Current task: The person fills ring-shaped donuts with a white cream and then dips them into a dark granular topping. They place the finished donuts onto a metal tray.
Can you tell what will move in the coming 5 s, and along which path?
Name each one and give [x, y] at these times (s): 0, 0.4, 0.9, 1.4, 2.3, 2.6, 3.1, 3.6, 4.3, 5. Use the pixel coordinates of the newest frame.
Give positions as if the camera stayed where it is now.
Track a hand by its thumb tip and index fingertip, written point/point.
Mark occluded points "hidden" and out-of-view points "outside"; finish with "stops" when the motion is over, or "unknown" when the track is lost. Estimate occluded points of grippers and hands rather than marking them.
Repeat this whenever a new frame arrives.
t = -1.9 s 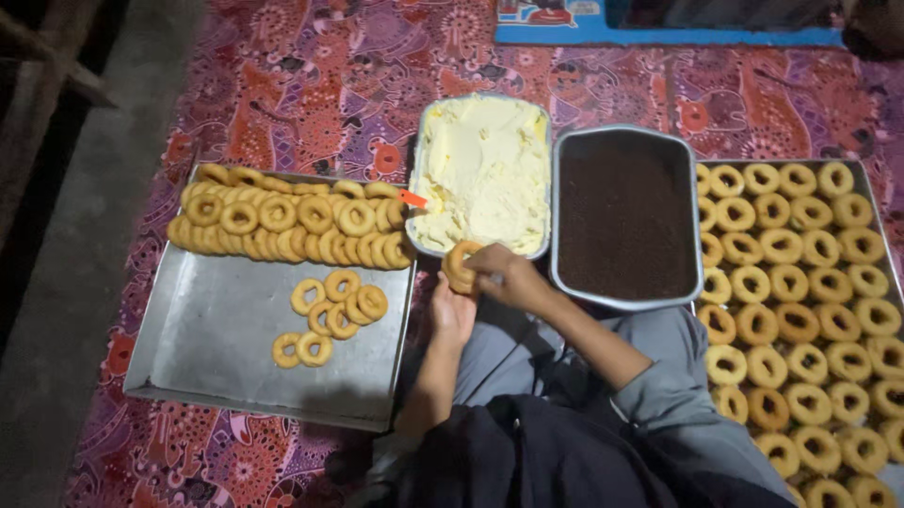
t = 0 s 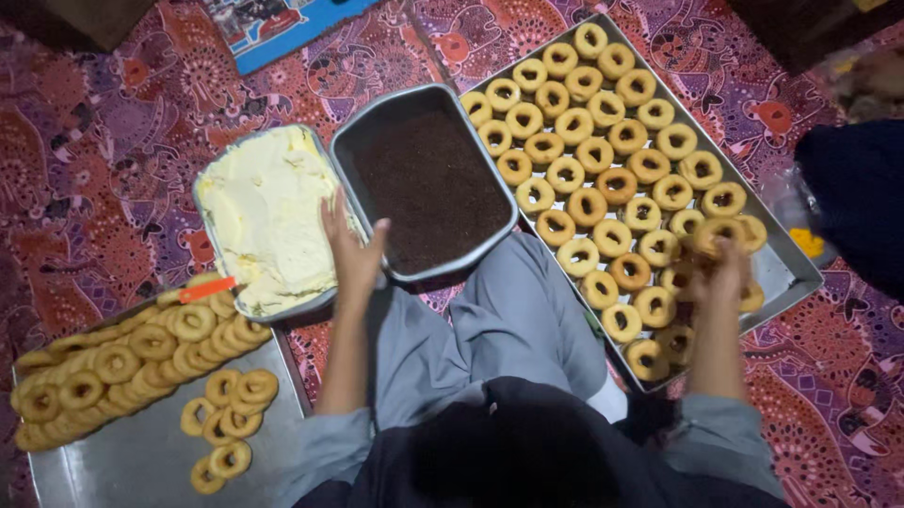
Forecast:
ring donut: [720, 236] [762, 266] [751, 282] stops
ring donut: [257, 385] [257, 385] [257, 385] [249, 389] [312, 344] [308, 350] [287, 269] [277, 287] [261, 303] [395, 214]
ring donut: [247, 402] [247, 402] [247, 402] [238, 404] [298, 368] [323, 366] [289, 330] [284, 322] [262, 337] [343, 276]
left hand: [383, 224]/[334, 189] [253, 368]/[214, 370] [217, 484]/[199, 486] [235, 397]/[218, 413] [278, 366]/[276, 353] [282, 355]/[312, 331] [263, 339]/[281, 320] [266, 328]/[276, 307] [245, 348]/[263, 318] [328, 281]/[344, 265]
right hand: [706, 240]/[721, 228] [767, 245]/[780, 255] [689, 197]/[728, 191] [337, 213]/[329, 193] [318, 353]/[298, 342] [310, 359]/[292, 347] [278, 299]/[272, 287] [271, 309]/[264, 294] [255, 335]/[241, 320] [382, 234]/[379, 220]

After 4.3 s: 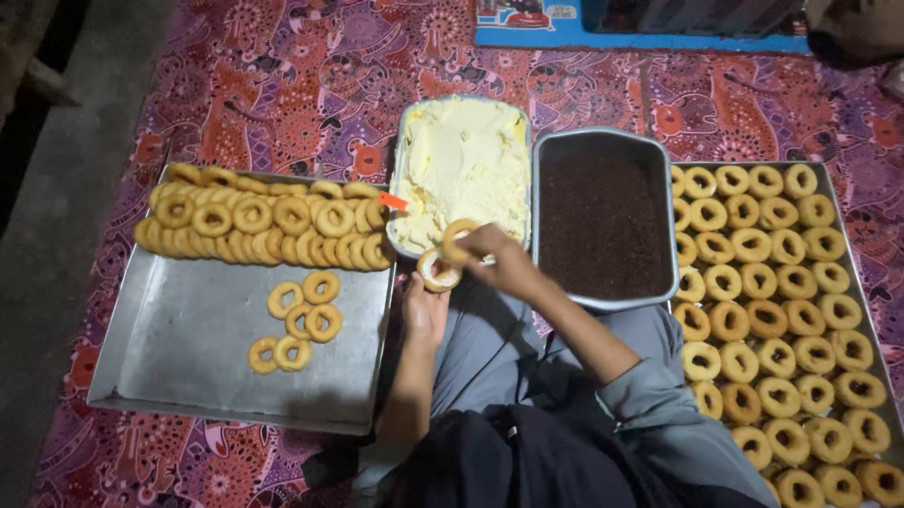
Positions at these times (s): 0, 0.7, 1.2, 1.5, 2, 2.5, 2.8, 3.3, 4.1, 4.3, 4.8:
ring donut: [462, 241] [598, 229] [630, 231] hidden hidden hidden hidden hidden hidden hidden hidden
ring donut: [439, 270] [528, 260] [575, 189] [592, 207] [688, 212] [701, 191] [698, 183] stops
ring donut: [323, 322] [323, 322] [323, 322] [323, 322] [323, 322] [323, 322] [323, 322] [340, 302] [462, 298] [443, 274] [462, 228]
ring donut: [301, 322] [301, 322] [301, 322] [301, 322] [301, 322] [301, 322] [301, 322] [322, 307] [445, 303] [431, 306] [424, 287]
left hand: [414, 270]/[435, 254] [505, 255]/[518, 249] [568, 192]/[572, 191] [558, 216]/[573, 212] [591, 241]/[587, 219] [402, 350]/[396, 337] [325, 325]/[288, 324] [346, 298]/[321, 293] [423, 284]/[448, 273] [410, 283]/[435, 276] [393, 273]/[424, 270]
right hand: [459, 266]/[455, 248] [583, 243]/[587, 230] [644, 232]/[639, 221] [602, 224]/[607, 207] [693, 214]/[685, 215] [704, 185]/[726, 199] [720, 211]/[738, 212] [616, 294]/[625, 278] [474, 318]/[474, 292] [458, 288]/[450, 269] [454, 254]/[449, 238]

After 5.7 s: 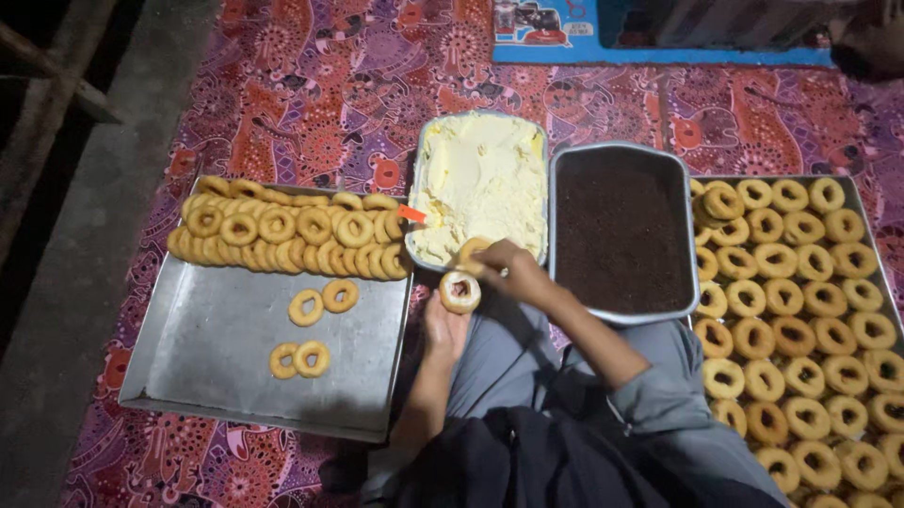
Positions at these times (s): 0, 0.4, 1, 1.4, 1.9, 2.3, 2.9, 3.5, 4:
ring donut: [476, 255] [518, 274] [632, 252] [592, 238] [666, 251] hidden hidden hidden hidden
ring donut: [459, 291] [506, 293] [600, 198] [614, 219] [697, 237] [781, 193] [763, 200] stops
ring donut: [311, 358] [311, 358] [311, 358] [311, 358] [311, 358] [311, 358] [311, 358] [320, 338] [489, 328]
ring donut: [285, 361] [285, 361] [285, 361] [285, 361] [285, 361] [285, 361] [285, 361] [301, 339] [462, 327]
left hand: [434, 289]/[456, 274] [486, 285]/[503, 274] [592, 206]/[588, 201] [570, 231]/[587, 226] [597, 241]/[601, 236] [530, 302]/[538, 304] [320, 356]/[306, 372] [327, 332]/[293, 335] [458, 325]/[442, 318]
right hand: [487, 278]/[478, 260] [536, 289]/[530, 271] [653, 255]/[642, 242] [618, 242]/[620, 226] [702, 245]/[691, 238] [773, 196]/[768, 200] [833, 216]/[838, 219] [814, 340]/[836, 337] [506, 324]/[501, 315]

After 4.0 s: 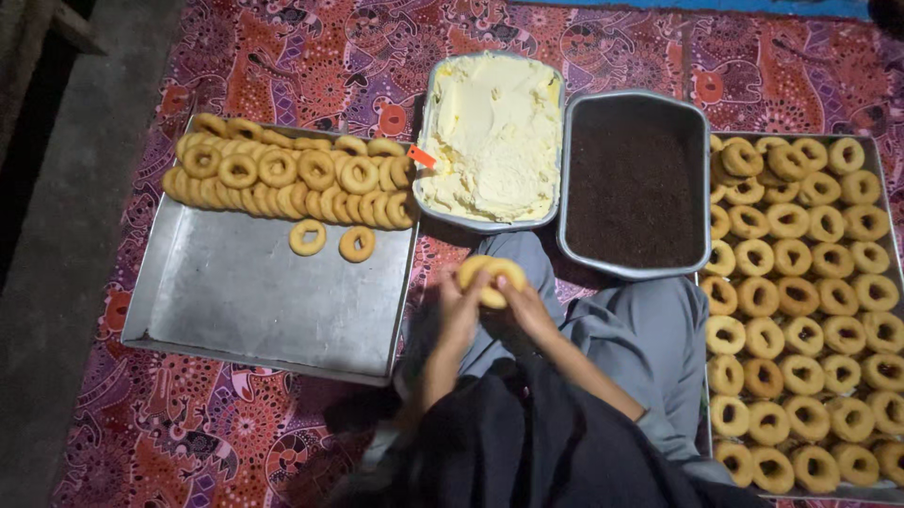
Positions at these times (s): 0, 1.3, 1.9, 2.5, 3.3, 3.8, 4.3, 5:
ring donut: [501, 279] [468, 235] [549, 210] [646, 206] [803, 199] hidden hidden hidden
ring donut: [476, 275] [464, 257] [536, 240] [597, 170] [829, 181] [821, 171] [811, 170] [811, 170]
ring donut: [356, 244] [356, 244] [356, 244] [356, 244] [356, 244] [356, 244] [334, 244] [359, 240]
ring donut: [307, 237] [307, 237] [307, 237] [307, 237] [307, 237] [307, 237] [306, 244] [337, 246]
left hand: [471, 274]/[455, 268] [441, 241]/[465, 229] [518, 235]/[532, 225] [588, 174]/[591, 173] [594, 230]/[594, 214] [351, 288]/[347, 298] [328, 229]/[296, 239] [357, 245]/[335, 251]
right hand: [519, 276]/[513, 269] [483, 244]/[480, 229] [563, 230]/[563, 212] [662, 208]/[661, 195] [818, 195]/[816, 199] [831, 175]/[855, 186] [752, 261]/[775, 248] [489, 289]/[484, 280]

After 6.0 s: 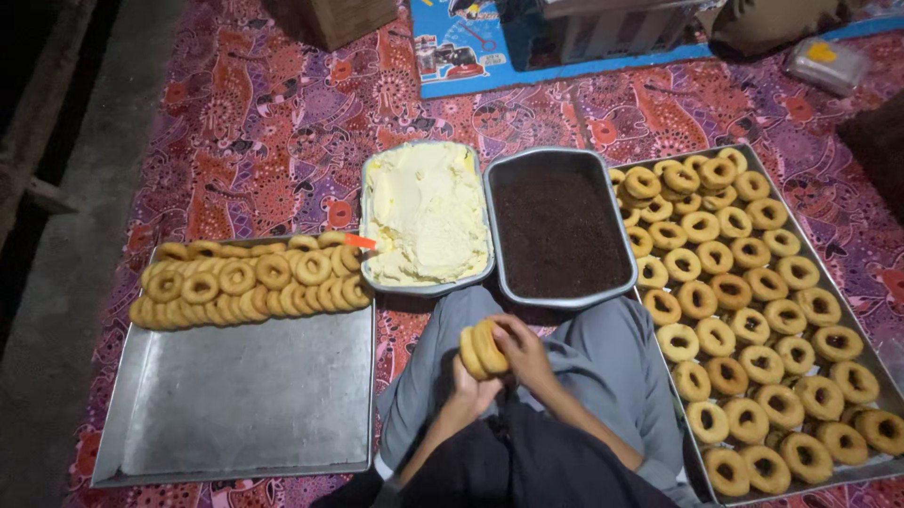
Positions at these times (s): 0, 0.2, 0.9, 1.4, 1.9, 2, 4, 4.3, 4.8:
metal tray with overlapping donut rows: [243, 356] [243, 356] [243, 356] [243, 356] [243, 356] [243, 356] [259, 319] [234, 375] [211, 379]
ring donut: [490, 346] [464, 339] [403, 280] [424, 249] [534, 236] [575, 253] hidden hidden hidden
ring donut: [473, 353] [449, 345] [411, 305] [417, 298] [459, 288] [509, 276] [755, 168] stops
left hand: [463, 339]/[482, 325] [429, 334]/[457, 320] [387, 297]/[407, 280] [389, 306]/[404, 285] [435, 288]/[452, 271] [496, 270]/[503, 262] [342, 383]/[330, 385] [333, 460]/[317, 466] [295, 397]/[285, 412]
right hand: [500, 327]/[496, 317] [477, 334]/[472, 322] [420, 288]/[413, 277] [429, 274]/[423, 262] [535, 252]/[534, 242] [575, 255]/[576, 247] [772, 166]/[778, 179] [765, 196]/[769, 197] [737, 294]/[749, 284]

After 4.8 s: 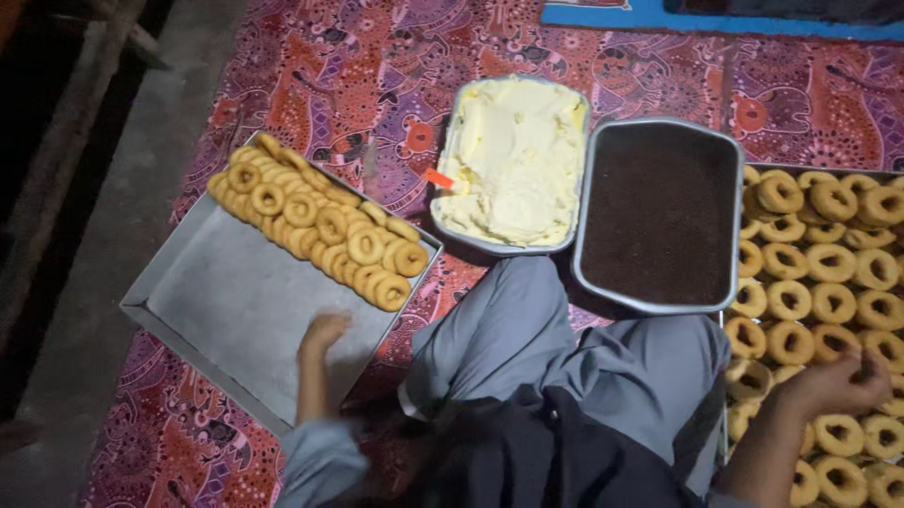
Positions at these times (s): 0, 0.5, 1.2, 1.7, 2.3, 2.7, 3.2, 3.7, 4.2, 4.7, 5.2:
ring donut: [366, 246] [356, 184] [505, 278] [507, 222] [507, 222] [526, 227] [631, 235] [670, 254] [633, 252] hidden hidden
ring donut: [332, 224] [336, 192] [488, 277] [480, 260] [487, 262] [495, 259] [597, 272] [633, 239] [665, 232] [794, 241] [768, 235]
left hand: [349, 303]/[337, 314] [359, 190]/[322, 196] [481, 261]/[476, 257] [451, 248]/[478, 244] [461, 252]/[483, 243] [468, 253]/[495, 243] [579, 265]/[590, 265] [627, 240]/[628, 242] [626, 237]/[640, 233] [584, 269]/[583, 253] [554, 303]/[549, 269]
right hand: [855, 352]/[877, 346] [785, 326]/[799, 316] [517, 274]/[516, 264] [504, 245]/[499, 223] [503, 246]/[504, 232] [517, 256]/[515, 242] [634, 252]/[640, 239] [702, 251]/[698, 235] [682, 240]/[697, 228] [793, 247]/[790, 246] [734, 306]/[735, 311]

